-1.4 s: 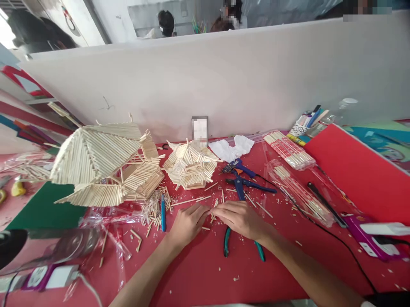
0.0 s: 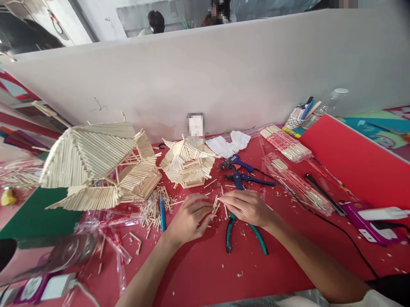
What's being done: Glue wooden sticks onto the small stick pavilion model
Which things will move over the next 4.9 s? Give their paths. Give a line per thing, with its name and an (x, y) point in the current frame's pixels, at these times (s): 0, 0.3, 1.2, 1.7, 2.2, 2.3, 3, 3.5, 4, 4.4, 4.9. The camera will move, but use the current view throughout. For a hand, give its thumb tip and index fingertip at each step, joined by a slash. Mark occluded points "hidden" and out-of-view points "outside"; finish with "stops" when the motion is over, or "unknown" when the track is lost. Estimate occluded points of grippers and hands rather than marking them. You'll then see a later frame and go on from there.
left hand: (212, 216)/(217, 212) (205, 212)/(206, 217) (192, 212)/(199, 212) (183, 190)/(179, 196) (183, 189)/(179, 194) (183, 189)/(179, 194) (195, 205)/(195, 209) (204, 211)/(207, 210) (182, 191)/(185, 184) (183, 188)/(186, 183) (183, 188)/(186, 183)
right hand: (228, 202)/(218, 201) (227, 203)/(219, 201) (222, 205)/(217, 207) (223, 205)/(218, 207) (223, 205)/(217, 207) (223, 205)/(217, 207) (220, 198)/(218, 200) (212, 206)/(213, 206) (215, 204)/(214, 205) stops

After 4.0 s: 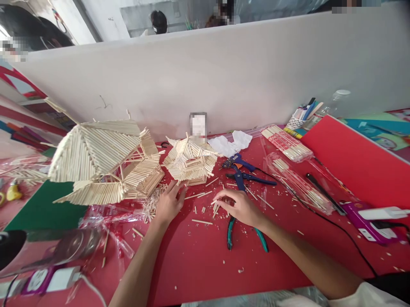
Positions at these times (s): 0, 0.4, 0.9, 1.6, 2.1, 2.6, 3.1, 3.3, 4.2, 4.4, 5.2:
left hand: (184, 188)/(187, 182) (185, 186)/(188, 181) (185, 185)/(189, 181) (185, 185)/(187, 181) (186, 185)/(187, 181) (185, 185)/(188, 181) (185, 187)/(187, 183) (191, 196)/(193, 196) (196, 199)/(201, 198) (195, 199)/(200, 193) (201, 208)/(211, 201)
right hand: (217, 201)/(216, 202) (218, 200)/(217, 202) (218, 201)/(216, 202) (218, 201)/(217, 202) (217, 201)/(216, 202) (218, 201)/(216, 202) (218, 200)/(217, 201) (219, 198)/(218, 199) (215, 200)/(205, 199) (216, 203)/(204, 205) (218, 209)/(216, 211)

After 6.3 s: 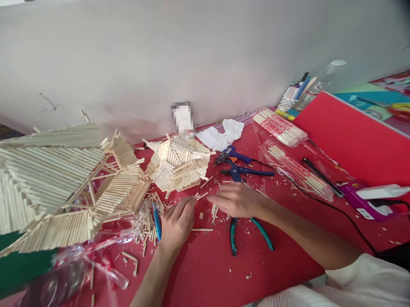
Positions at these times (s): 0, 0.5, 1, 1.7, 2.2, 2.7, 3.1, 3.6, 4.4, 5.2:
blue hot glue gun: (229, 152) (229, 152) (232, 152) (243, 167) (242, 191) (234, 193) (231, 191) (237, 188) (238, 192) (220, 192)
left hand: (187, 206)/(196, 202) (188, 205)/(196, 203) (188, 204)/(196, 202) (186, 204)/(194, 201) (187, 203)/(197, 202) (190, 205)/(200, 198) (190, 204)/(200, 200) (196, 207)/(206, 199) (204, 194)/(200, 197) (197, 193)/(196, 200)
right hand: (218, 200)/(210, 200) (238, 171)/(242, 168) (240, 157)/(240, 152) (249, 169)/(244, 161) (244, 189)/(236, 191) (233, 194)/(230, 190) (231, 191)/(228, 190) (235, 188)/(231, 184) (237, 191)/(231, 188) (221, 188)/(221, 190)

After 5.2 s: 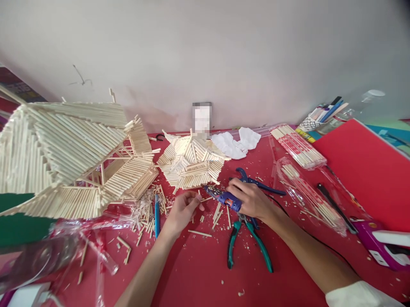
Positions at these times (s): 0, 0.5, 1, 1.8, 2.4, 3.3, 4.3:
short wooden stick piece: (201, 205) (200, 204) (200, 202) (202, 195) (202, 192) (203, 191) (204, 189)
left hand: (204, 194)/(200, 201) (205, 196)/(201, 202) (205, 195)/(202, 203) (206, 192)/(204, 199) (208, 187)/(206, 193) stops

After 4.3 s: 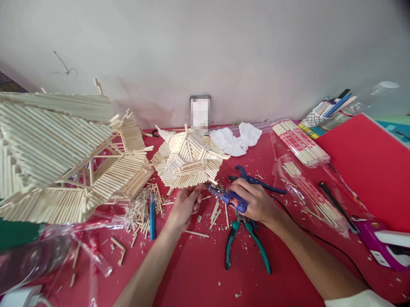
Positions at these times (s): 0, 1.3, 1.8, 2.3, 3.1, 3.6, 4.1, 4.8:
blue hot glue gun: (231, 199) (267, 184) (274, 160) (251, 161) (251, 164) stops
right hand: (231, 196)/(228, 195) (252, 191)/(254, 192) (257, 169)/(255, 170) (249, 171)/(254, 171) (252, 171)/(256, 169) (206, 219)/(204, 221) (206, 217)/(203, 220) (218, 199)/(215, 203)

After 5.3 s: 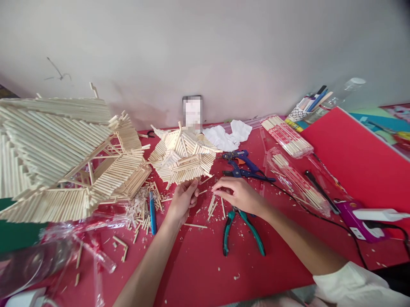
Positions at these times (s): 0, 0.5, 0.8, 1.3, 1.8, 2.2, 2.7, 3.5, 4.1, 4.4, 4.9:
blue hot glue gun: (241, 156) (241, 156) (241, 156) (239, 156) (256, 177) (230, 196) (217, 191) (218, 190) (219, 187) (219, 186) (219, 183)
right hand: (214, 192)/(212, 194) (207, 202)/(207, 200) (234, 167)/(236, 168) (241, 157)/(249, 164) (254, 183)/(256, 174) (233, 194)/(223, 186) (224, 188)/(220, 187) (226, 187)/(224, 189) (221, 190)/(222, 186) (220, 189)/(226, 188) (221, 188)/(226, 189)

